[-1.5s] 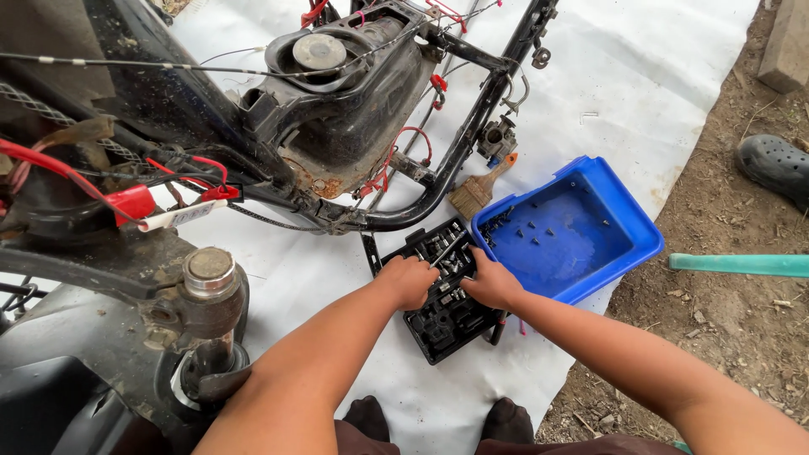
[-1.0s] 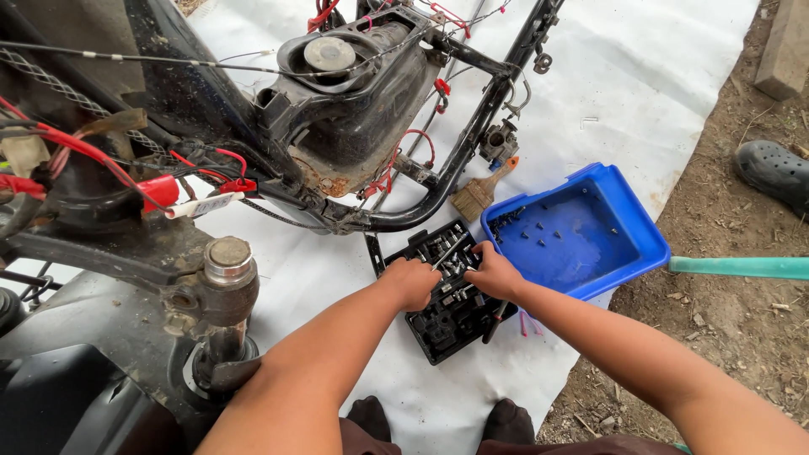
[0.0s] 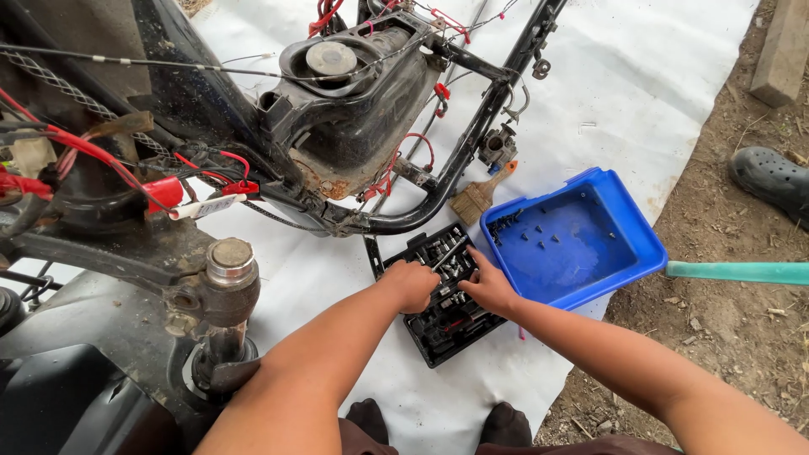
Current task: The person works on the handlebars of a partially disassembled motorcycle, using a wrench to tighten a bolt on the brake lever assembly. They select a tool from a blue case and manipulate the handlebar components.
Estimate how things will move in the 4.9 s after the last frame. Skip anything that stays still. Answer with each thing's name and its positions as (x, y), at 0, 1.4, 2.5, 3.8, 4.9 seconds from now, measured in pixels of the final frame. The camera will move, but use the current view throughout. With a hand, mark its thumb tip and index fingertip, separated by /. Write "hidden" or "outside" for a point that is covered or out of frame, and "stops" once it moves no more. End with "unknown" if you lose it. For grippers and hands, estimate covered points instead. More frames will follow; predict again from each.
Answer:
ratchet wrench with red and black handle: (465, 321) (465, 321) (465, 321) (473, 299) hidden
left hand: (421, 296)/(425, 289) (421, 298)/(425, 293) (414, 296)/(422, 291) (445, 283)/(446, 269) (586, 174)/(588, 150)
right hand: (462, 283)/(470, 247) (457, 266)/(464, 254) (475, 273)/(473, 251) (471, 268)/(474, 267) (665, 172)/(621, 163)

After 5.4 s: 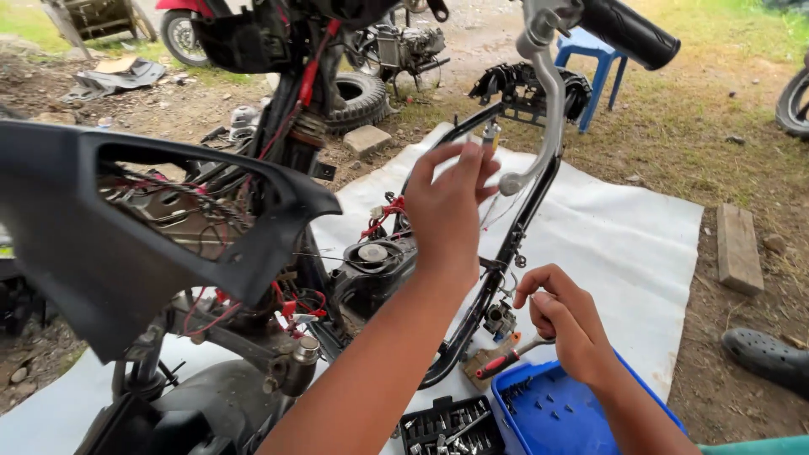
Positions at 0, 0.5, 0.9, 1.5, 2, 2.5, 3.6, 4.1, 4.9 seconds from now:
ratchet wrench with red and black handle: (516, 354) (493, 353) (480, 347) (462, 329) (445, 252) (443, 110) (443, 90) (447, 90) (467, 106)
small metal tool bit: (487, 142) (485, 26) (507, 18) (510, 12) (507, 39) hidden hidden hidden hidden
left hand: (472, 148)/(469, 149) (474, 45)/(479, 31) (498, 38)/(502, 25) (506, 30)/(521, 20) (491, 38)/(512, 39) (484, 41)/(502, 41) (493, 36)/(506, 37) (492, 31)/(510, 34) (491, 39)/(507, 45)
right hand: (541, 298)/(523, 297) (534, 295)/(516, 295) (526, 292)/(509, 289) (517, 281)/(501, 278) (516, 200)/(502, 204) (479, 61)/(506, 66) (491, 29)/(510, 40) (493, 26)/(512, 38) (493, 59)/(516, 62)

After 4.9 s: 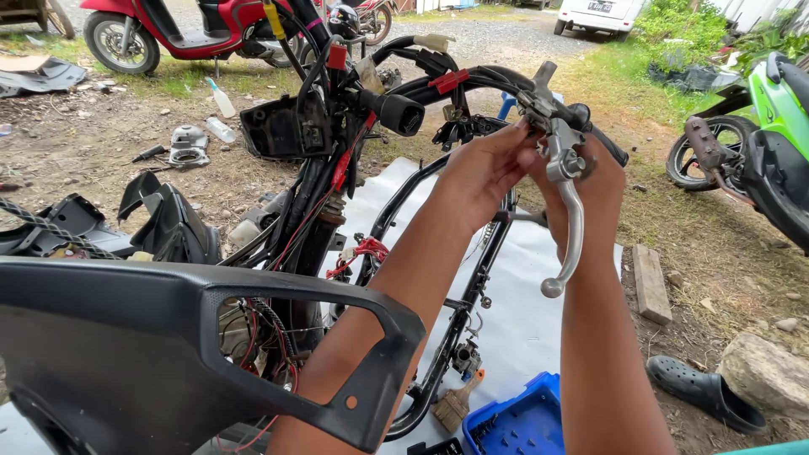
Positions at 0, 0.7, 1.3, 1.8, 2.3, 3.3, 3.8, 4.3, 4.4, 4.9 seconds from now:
ratchet wrench with red and black handle: (536, 217) (490, 278) (514, 285) (517, 261) (520, 243) (558, 207) (563, 193) (559, 198) (554, 202) (546, 206)
left hand: (519, 123)/(532, 130) (499, 125)/(503, 119) (523, 244)/(501, 229) (517, 278)/(508, 278) (483, 275)/(502, 244) (466, 251)/(480, 232) (467, 251)/(480, 233) (474, 254)/(487, 238) (481, 252)/(495, 236) (481, 234)/(489, 214)
right hand: (531, 150)/(551, 154) (555, 231)/(529, 222) (532, 233)/(517, 229) (545, 220)/(519, 211) (520, 239)/(510, 234) (551, 204)/(539, 199) (551, 192)/(544, 194) (552, 196)/(541, 194) (542, 198)/(535, 200) (540, 204)/(527, 200)

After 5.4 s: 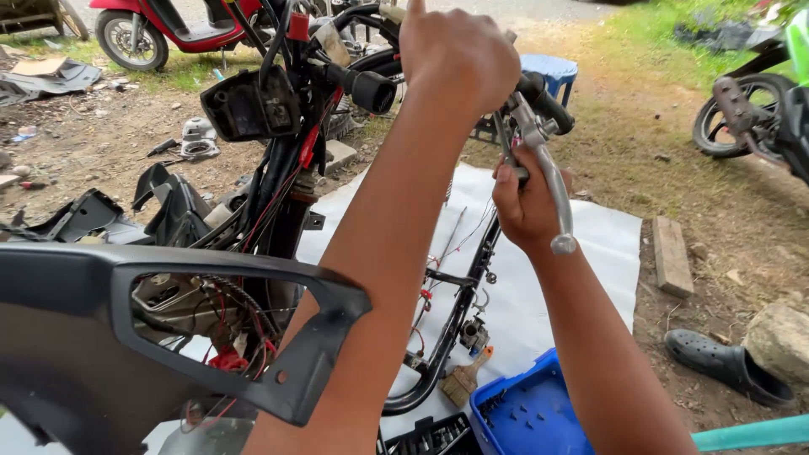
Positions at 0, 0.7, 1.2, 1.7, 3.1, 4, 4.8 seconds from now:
ratchet wrench with red and black handle: (516, 173) (509, 169) (520, 165) (516, 169) (499, 154) (514, 153) (522, 164)
left hand: (494, 41)/(470, 81) (505, 51)/(482, 66) (509, 46)/(482, 65) (504, 49)/(485, 58) (500, 59)/(488, 64) (500, 52)/(486, 66) (495, 50)/(479, 65)
right hand: (500, 168)/(499, 165) (548, 157)/(502, 167) (550, 151)/(518, 176) (498, 175)/(522, 169) (513, 152)/(497, 169) (534, 151)/(508, 169) (544, 144)/(510, 162)

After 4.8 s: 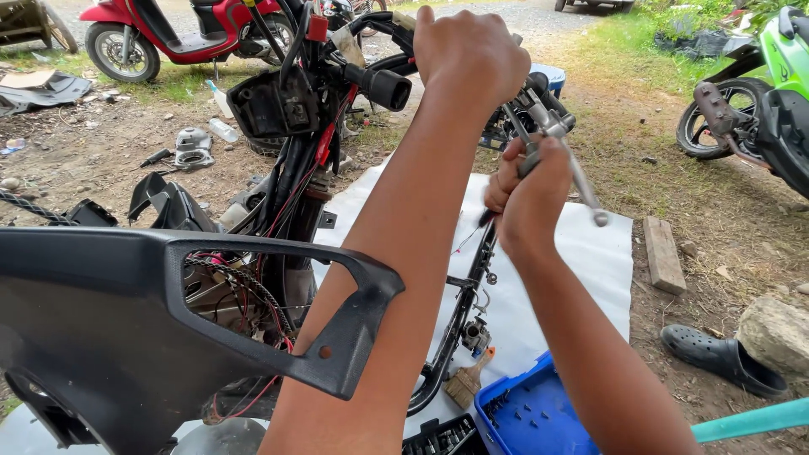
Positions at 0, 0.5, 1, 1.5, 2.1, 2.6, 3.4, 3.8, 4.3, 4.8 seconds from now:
ratchet wrench with red and black handle: (530, 161) (527, 163) (514, 141) (544, 167) (513, 168) (510, 171) (503, 157) (502, 151) (511, 195) (487, 228)
left hand: (501, 50)/(485, 65) (504, 47)/(486, 61) (502, 50)/(487, 54) (500, 50)/(485, 52) (496, 52)/(485, 64) (515, 45)/(509, 36) (496, 99)/(506, 121) (495, 95)/(505, 114) (491, 94)/(495, 116) (480, 100)/(502, 115)
right hand: (551, 140)/(517, 159) (503, 165)/(525, 153) (535, 138)/(514, 156) (503, 181)/(523, 146) (491, 168)/(500, 161) (489, 161)/(483, 163) (487, 163)/(495, 153) (502, 158)/(495, 166) (516, 198)/(494, 199) (512, 139)/(487, 164)

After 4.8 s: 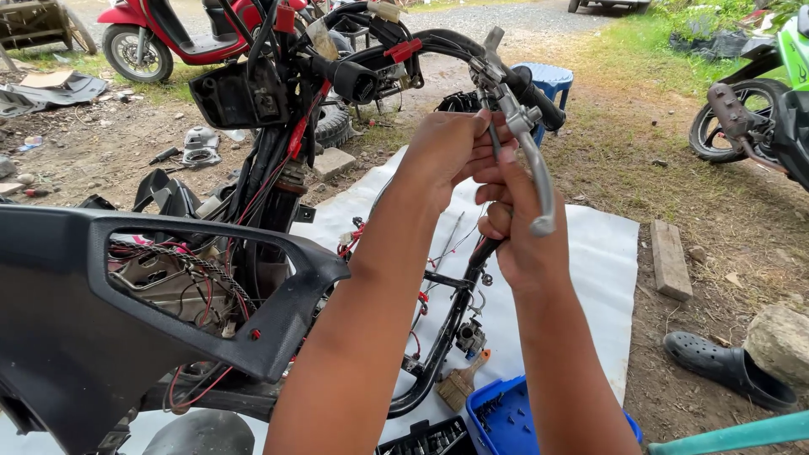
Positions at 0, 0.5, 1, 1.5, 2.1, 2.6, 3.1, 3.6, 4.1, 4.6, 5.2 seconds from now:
ratchet wrench with red and black handle: (490, 240) (539, 195) (549, 174) (538, 173) (525, 178) (525, 178) (520, 178) (512, 182) (512, 187) (520, 188) (524, 190)
left hand: (485, 110)/(507, 126) (497, 103)/(507, 122) (497, 99)/(504, 123) (494, 97)/(508, 115) (493, 97)/(506, 112) (489, 97)/(501, 112) (492, 94)/(504, 109) (491, 97)/(504, 107) (494, 101)/(503, 109) (500, 105)/(505, 114) (499, 105)/(507, 117)
right hand: (516, 151)/(491, 175) (511, 140)/(502, 161) (513, 141)/(504, 161) (512, 139)/(498, 165) (505, 140)/(517, 165) (505, 140)/(516, 167) (504, 141)/(520, 156) (503, 144)/(521, 159) (501, 145)/(515, 163) (513, 143)/(519, 148) (504, 145)/(515, 157)

